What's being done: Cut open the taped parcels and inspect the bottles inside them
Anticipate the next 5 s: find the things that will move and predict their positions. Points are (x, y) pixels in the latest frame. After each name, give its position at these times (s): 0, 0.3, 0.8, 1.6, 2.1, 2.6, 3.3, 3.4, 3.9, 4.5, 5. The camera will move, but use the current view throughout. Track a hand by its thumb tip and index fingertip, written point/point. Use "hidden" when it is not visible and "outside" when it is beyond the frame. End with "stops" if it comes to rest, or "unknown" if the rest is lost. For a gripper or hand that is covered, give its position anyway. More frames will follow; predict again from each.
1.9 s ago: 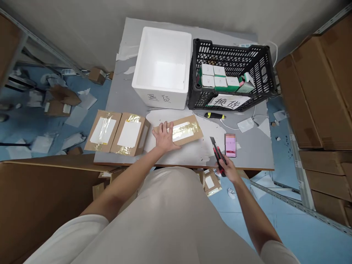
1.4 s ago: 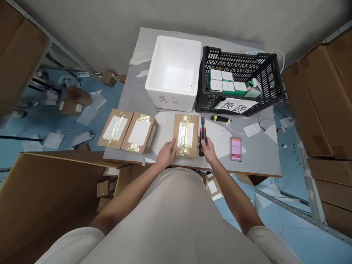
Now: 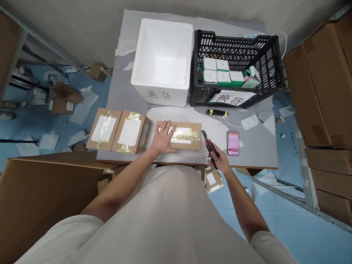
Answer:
red and black utility knife: (210, 148) (210, 146) (214, 148) (203, 141) (213, 152) (208, 152) (201, 151) stops
right hand: (211, 152)/(211, 143) (212, 150)/(212, 140) (215, 155)/(214, 145) (208, 152)/(209, 139) (217, 163)/(219, 150) unknown

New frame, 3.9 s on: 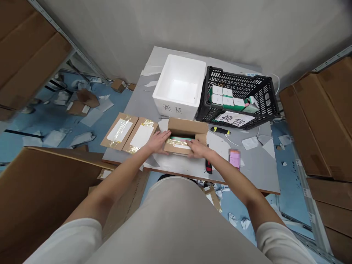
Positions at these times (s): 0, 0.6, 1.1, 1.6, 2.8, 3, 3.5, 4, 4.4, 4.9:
taped cardboard parcel with white label: (186, 139) (176, 145) (173, 146) (176, 143) (178, 136) (181, 131) (175, 124) stops
green and white product box: (181, 139) (181, 139) (181, 139) (181, 139) (187, 138) (187, 131) (185, 159) stops
left hand: (169, 154)/(172, 134) (174, 148)/(176, 147) (176, 152)/(177, 149) (169, 152)/(165, 131) (177, 151)/(171, 130) (179, 145)/(173, 125) (176, 149)/(177, 136) (184, 166)/(183, 148) (181, 164)/(183, 154) (183, 168)/(186, 151)
right hand: (189, 155)/(187, 144) (193, 150)/(189, 149) (205, 146)/(203, 140) (204, 151)/(207, 139) (185, 141)/(184, 129) (189, 141)/(188, 124) (184, 167)/(180, 152) (188, 167)/(185, 156) (190, 165)/(185, 165) (189, 162)/(189, 150)

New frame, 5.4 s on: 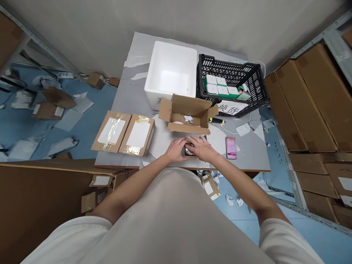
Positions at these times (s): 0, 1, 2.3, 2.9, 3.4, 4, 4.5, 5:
pink bottle: (189, 150) (203, 128) (196, 130) (193, 127) (193, 130) (204, 142) (191, 149) (188, 151)
left hand: (189, 159)/(189, 143) (189, 164)/(184, 135) (189, 154)/(184, 143) (188, 151)/(178, 140) (173, 146)/(192, 150) (192, 157)/(188, 141) (190, 160)/(188, 142) (189, 160)/(186, 142)
right hand: (192, 153)/(186, 148) (218, 115)/(212, 103) (209, 107)/(204, 103) (206, 107)/(206, 102) (209, 107)/(206, 106) (216, 143)/(222, 133) (191, 153)/(195, 147) (186, 154)/(190, 150)

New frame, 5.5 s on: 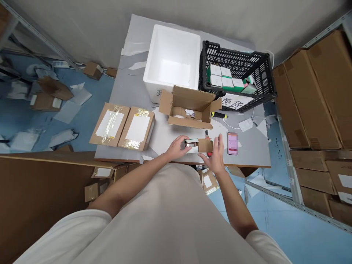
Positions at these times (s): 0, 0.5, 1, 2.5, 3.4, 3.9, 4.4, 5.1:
taped cardboard parcel with white label: (191, 108) (191, 108) (191, 108) (200, 98) (189, 120) (290, 225) (277, 243) hidden
green and white product box: (191, 146) (186, 148) (185, 146) (234, 81) (238, 87) stops
left hand: (190, 150)/(189, 140) (190, 156)/(188, 138) (188, 155)/(183, 133) (166, 134)/(176, 127) unknown
right hand: (201, 153)/(215, 136) (186, 155)/(184, 138) (187, 158)/(181, 141) (226, 76)/(235, 71) (203, 140)/(204, 136) (241, 223)/(244, 221) (226, 234)/(233, 235) (233, 187)/(235, 181)

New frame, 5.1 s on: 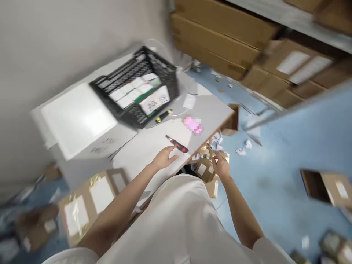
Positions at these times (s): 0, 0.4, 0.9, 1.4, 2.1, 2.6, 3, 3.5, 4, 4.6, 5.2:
taped cardboard parcel with white label: (106, 192) (106, 192) (117, 184) (146, 160) (148, 160) (150, 160) (149, 161) (149, 163) (151, 162) (150, 165) (152, 166)
left hand: (178, 156)/(179, 147) (112, 217)/(122, 213) (110, 208)/(106, 203) (136, 180)/(123, 168) (129, 174)/(130, 168) (130, 177)/(133, 172) (140, 185)/(138, 174) (127, 176)/(136, 178) (139, 186)/(133, 174) (130, 173)/(136, 176) (145, 189)/(143, 179)
right hand: (214, 158)/(213, 151) (130, 164)/(124, 155) (120, 168)/(122, 163) (159, 162)/(162, 150) (158, 152)/(162, 152) (163, 150)/(163, 150) (167, 165)/(161, 151) (155, 151)/(160, 154) (167, 161)/(162, 147) (155, 153)/(160, 157) (168, 169)/(160, 158)

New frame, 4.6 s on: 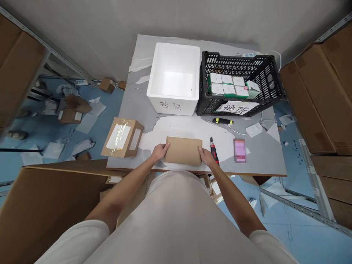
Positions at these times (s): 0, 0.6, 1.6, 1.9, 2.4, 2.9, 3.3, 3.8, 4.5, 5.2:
red and black utility knife: (214, 151) (214, 151) (213, 148) (218, 142) (181, 141) (179, 142) (189, 144) (229, 149) (217, 158) (219, 162)
taped cardboard parcel with white label: (184, 150) (183, 152) (185, 144) (185, 146) (185, 143) (185, 142) (185, 144) (187, 144) stops
left hand: (170, 144)/(169, 149) (169, 165)/(170, 155) (170, 146)/(164, 140) (175, 155)/(177, 148) (172, 154)/(180, 150) (173, 153)/(180, 150) (172, 153)/(180, 150) (176, 154)/(182, 150) (185, 156)/(186, 133) (186, 155)/(186, 134)
right hand: (199, 147)/(197, 152) (196, 168)/(196, 153) (208, 156)/(216, 149) (216, 148)/(220, 140) (191, 145)/(176, 140) (188, 146)/(175, 140) (199, 147)/(187, 143) (238, 159)/(229, 148) (218, 159)/(217, 151) (218, 161)/(215, 152)

